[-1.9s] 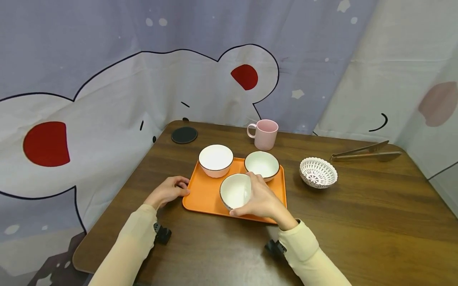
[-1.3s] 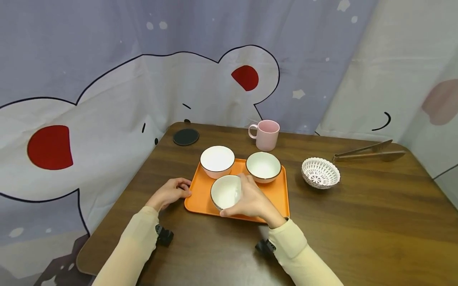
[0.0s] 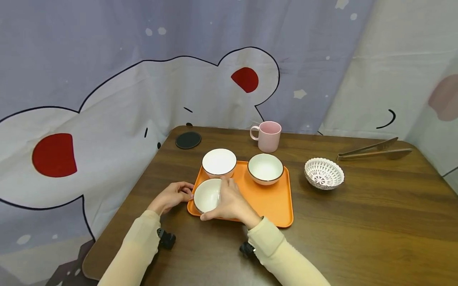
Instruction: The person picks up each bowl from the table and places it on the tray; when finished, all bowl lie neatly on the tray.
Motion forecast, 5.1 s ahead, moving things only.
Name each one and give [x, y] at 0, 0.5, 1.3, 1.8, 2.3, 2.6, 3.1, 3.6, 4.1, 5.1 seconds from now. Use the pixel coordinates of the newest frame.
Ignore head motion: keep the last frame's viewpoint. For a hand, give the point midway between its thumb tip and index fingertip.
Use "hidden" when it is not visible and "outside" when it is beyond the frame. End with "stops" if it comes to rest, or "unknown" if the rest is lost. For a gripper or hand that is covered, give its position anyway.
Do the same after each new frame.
right hand: [209, 194] [212, 186] [229, 170] [244, 170] [257, 171] [265, 169] [278, 168] [295, 166] [312, 168] [320, 172]

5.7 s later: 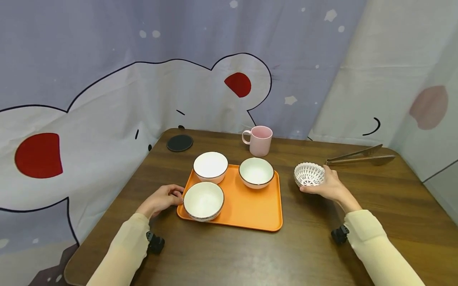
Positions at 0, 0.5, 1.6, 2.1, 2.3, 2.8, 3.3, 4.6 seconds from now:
white lattice basket bowl: [312, 177] [311, 178] [306, 181] [297, 185] [293, 187] [286, 192] [275, 197] [252, 206]
right hand: [307, 176] [307, 177] [304, 180] [296, 185] [292, 187] [284, 193] [274, 197] [250, 207]

